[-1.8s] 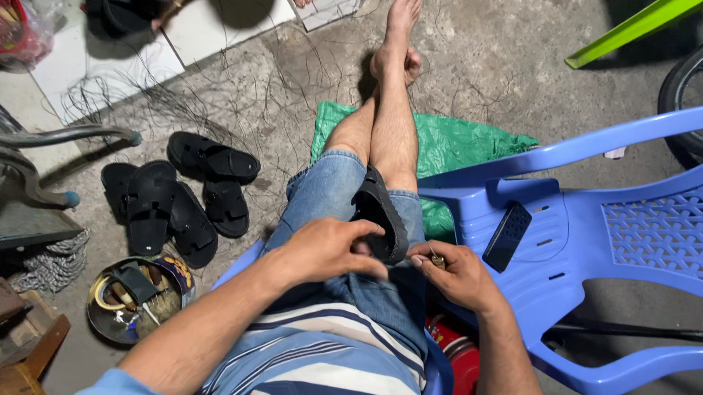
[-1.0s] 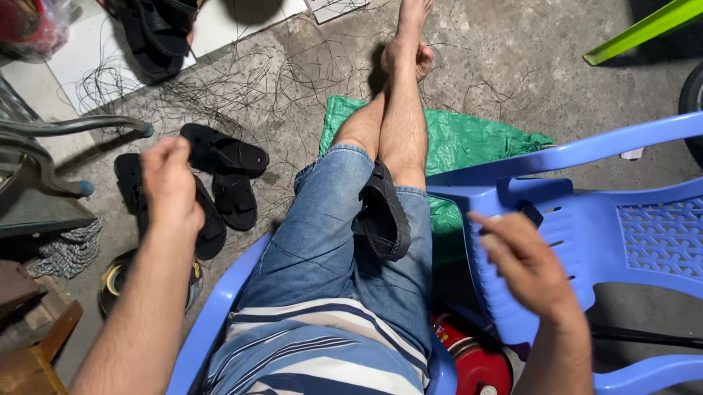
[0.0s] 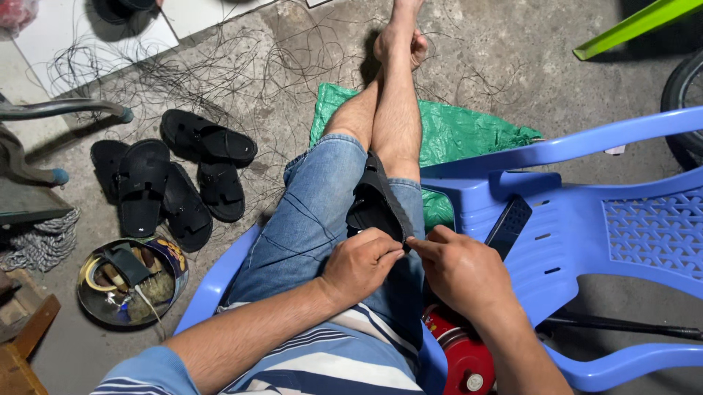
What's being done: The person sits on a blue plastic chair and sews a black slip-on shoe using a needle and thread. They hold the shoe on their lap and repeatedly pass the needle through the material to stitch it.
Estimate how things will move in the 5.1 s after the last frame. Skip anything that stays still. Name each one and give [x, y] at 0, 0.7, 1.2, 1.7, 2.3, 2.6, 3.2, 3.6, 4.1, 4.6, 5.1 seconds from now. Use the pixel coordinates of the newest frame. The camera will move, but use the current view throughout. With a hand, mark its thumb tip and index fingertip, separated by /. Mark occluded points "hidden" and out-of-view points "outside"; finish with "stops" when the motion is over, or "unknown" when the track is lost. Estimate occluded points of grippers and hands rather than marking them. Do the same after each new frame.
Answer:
black slip-on sandal: [379, 202] [362, 214] [364, 199] [375, 206] [375, 208] [375, 214] [377, 212] [378, 211] [374, 205] [376, 211] [375, 204]
wooden-handled sewing awl: [416, 244] [408, 261] [406, 254] [435, 271] [416, 266] [546, 261] [420, 268] [430, 269] [431, 265] [415, 251] [412, 253]
black sewing thread: [308, 225] [286, 222] [276, 242] [415, 260] [381, 264] [406, 257] [375, 256] [392, 266] [398, 263] [374, 253] [301, 236]
left hand: [402, 250]/[403, 246] [357, 294]/[357, 294] [378, 259]/[381, 241] [390, 251]/[414, 242] [365, 276]/[380, 229] [364, 247]/[371, 235] [354, 263]/[352, 261] [379, 280]/[379, 238] [392, 277]/[398, 266] [359, 248]/[366, 238] [383, 259]/[382, 254]
right hand: [426, 260]/[412, 245] [415, 267]/[407, 254] [408, 276]/[400, 253] [442, 286]/[431, 255] [401, 266]/[392, 256] [531, 260]/[541, 259] [400, 267]/[398, 254] [409, 270]/[401, 262] [411, 272]/[411, 272] [412, 269]/[402, 247] [412, 265]/[398, 252]

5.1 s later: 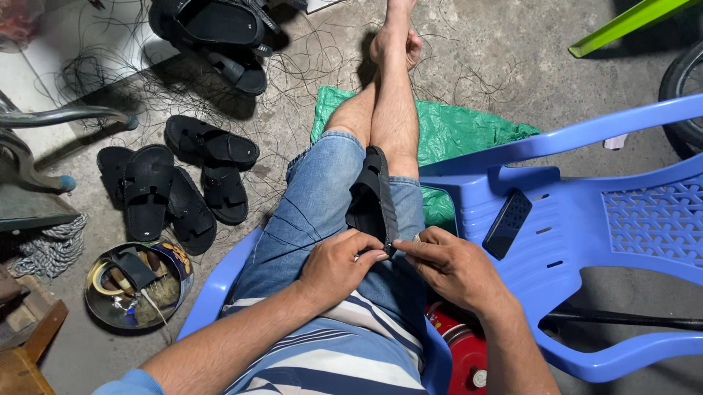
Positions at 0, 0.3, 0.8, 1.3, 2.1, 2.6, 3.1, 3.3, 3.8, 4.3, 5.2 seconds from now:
wooden-handled sewing awl: [411, 245] [412, 246] [412, 247] [407, 256] [457, 265] [419, 252] [647, 272] [505, 231] [425, 250] [426, 254] [408, 240]
black sewing thread: [302, 230] [303, 230] [296, 227] [365, 251] [418, 253] [391, 256] [408, 249] [403, 253] [389, 250] [392, 251] [370, 243]
left hand: [383, 251]/[382, 246] [385, 253]/[386, 250] [394, 255]/[393, 253] [348, 263]/[348, 269] [386, 247]/[407, 239] [360, 272]/[378, 226] [359, 241]/[367, 234] [354, 257]/[359, 251] [364, 280]/[370, 285] [376, 241]/[382, 230] [351, 239]/[359, 232]
right hand: [410, 256]/[397, 244] [417, 258]/[397, 246] [419, 259]/[404, 250] [403, 272]/[394, 252] [462, 289]/[443, 258] [425, 255]/[412, 255] [688, 249]/[690, 254] [496, 241]/[497, 218] [405, 248]/[402, 250] [402, 255]/[402, 256] [406, 259]/[393, 246]

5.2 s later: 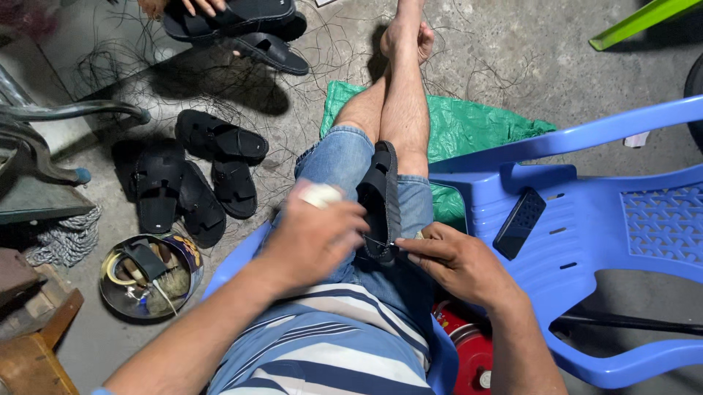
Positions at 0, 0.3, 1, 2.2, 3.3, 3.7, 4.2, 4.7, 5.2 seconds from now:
wooden-handled sewing awl: [415, 238] [413, 241] [407, 250] [407, 257] [416, 254] [612, 264] [421, 260] [427, 267] [471, 222]
black sewing thread: [376, 240] [302, 233] [308, 227] [383, 257] [383, 248] [408, 255] [389, 254] [392, 259] [326, 229]
left hand: [356, 236]/[365, 229] [386, 255]/[384, 250] [388, 262]/[387, 259] [377, 262]/[397, 246] [373, 249]/[378, 234] [353, 259]/[357, 252] [354, 285]/[365, 296] [376, 242]/[382, 235] [289, 170]/[301, 167]
right hand: [412, 257]/[399, 243] [419, 256]/[398, 242] [406, 272]/[398, 261] [400, 276]/[391, 258] [397, 250]/[395, 246] [622, 256]/[605, 238] [402, 259]/[400, 253] [402, 263]/[398, 259] [471, 240]/[451, 221]

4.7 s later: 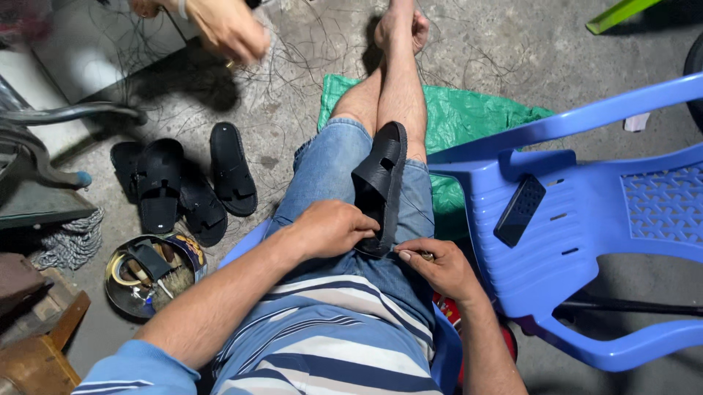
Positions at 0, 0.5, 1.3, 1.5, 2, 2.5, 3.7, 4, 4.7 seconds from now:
wooden-handled sewing awl: [425, 256] [465, 208] [407, 242] [400, 246] [389, 250] [397, 248] [383, 252] [573, 246] [418, 252]
black sewing thread: [390, 250] [323, 223] [300, 224] [305, 225] [365, 250] [375, 246] [365, 246] [410, 237] [384, 248]
left hand: [374, 233]/[380, 227] [284, 166]/[295, 162] [379, 252]/[377, 248] [382, 254]/[381, 250] [355, 259]/[354, 261] [373, 242]/[376, 233] [368, 250]/[375, 220] [361, 229]/[368, 227] [352, 242]/[361, 255]
right hand: [400, 253]/[396, 250] [465, 226]/[446, 208] [411, 257]/[390, 243] [407, 267]/[389, 251] [391, 267]/[375, 254] [391, 263]/[383, 250] [373, 255]/[367, 243] [604, 219]/[613, 226] [399, 251]/[396, 249]

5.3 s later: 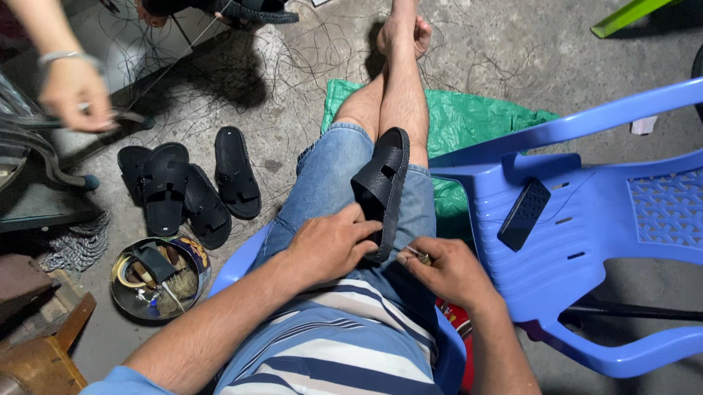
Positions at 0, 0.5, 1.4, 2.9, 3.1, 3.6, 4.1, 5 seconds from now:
wooden-handled sewing awl: [420, 256] [424, 237] [397, 245] [450, 257] [430, 275] [398, 266] [651, 279] [422, 263]
black sewing thread: [395, 255] [305, 227] [303, 233] [412, 252] [398, 256] [364, 262] [416, 265] [389, 258]
left hand: [375, 246]/[379, 228] [137, 148]/[119, 130] [381, 253]/[380, 250] [375, 252]/[392, 241] [366, 248]/[391, 244] [358, 269]/[372, 230] [357, 255]/[360, 248] [375, 253]/[379, 246]
right hand: [403, 258]/[404, 258] [432, 257]/[409, 241] [402, 262]/[389, 248] [456, 280]/[434, 252] [405, 280]/[404, 251] [385, 271]/[376, 257] [664, 242]/[660, 239] [401, 262]/[399, 258]

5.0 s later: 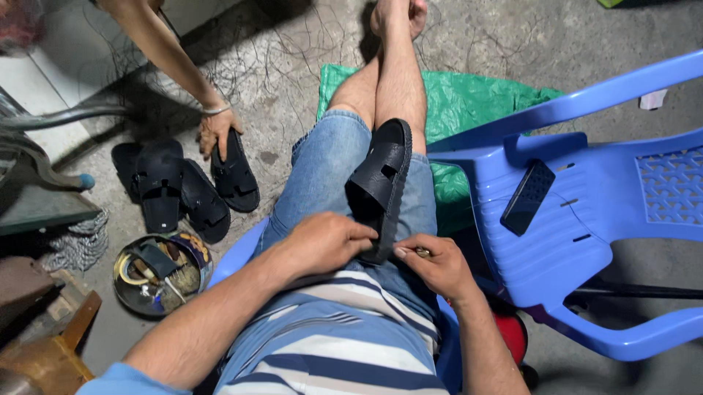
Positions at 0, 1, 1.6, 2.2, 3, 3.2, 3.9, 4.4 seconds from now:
wooden-handled sewing awl: [421, 252] [407, 235] [400, 239] [385, 244] [395, 244] [439, 248] [380, 256] [579, 216]
black sewing thread: [386, 249] [370, 242] [297, 220] [364, 245] [374, 245] [405, 242] [354, 249] [412, 240]
left hand: [371, 245]/[375, 237] [357, 237]/[360, 231] [378, 252]/[379, 247] [359, 252]/[355, 252] [367, 250]/[390, 233] [368, 241]/[392, 231] [363, 262]/[370, 219] [355, 249]/[358, 238]
right hand: [399, 253]/[396, 249] [411, 253]/[393, 241] [409, 259]/[386, 243] [384, 266]/[373, 252] [394, 261]/[378, 241] [447, 275]/[424, 244] [374, 259]/[366, 243] [563, 206]/[557, 191]

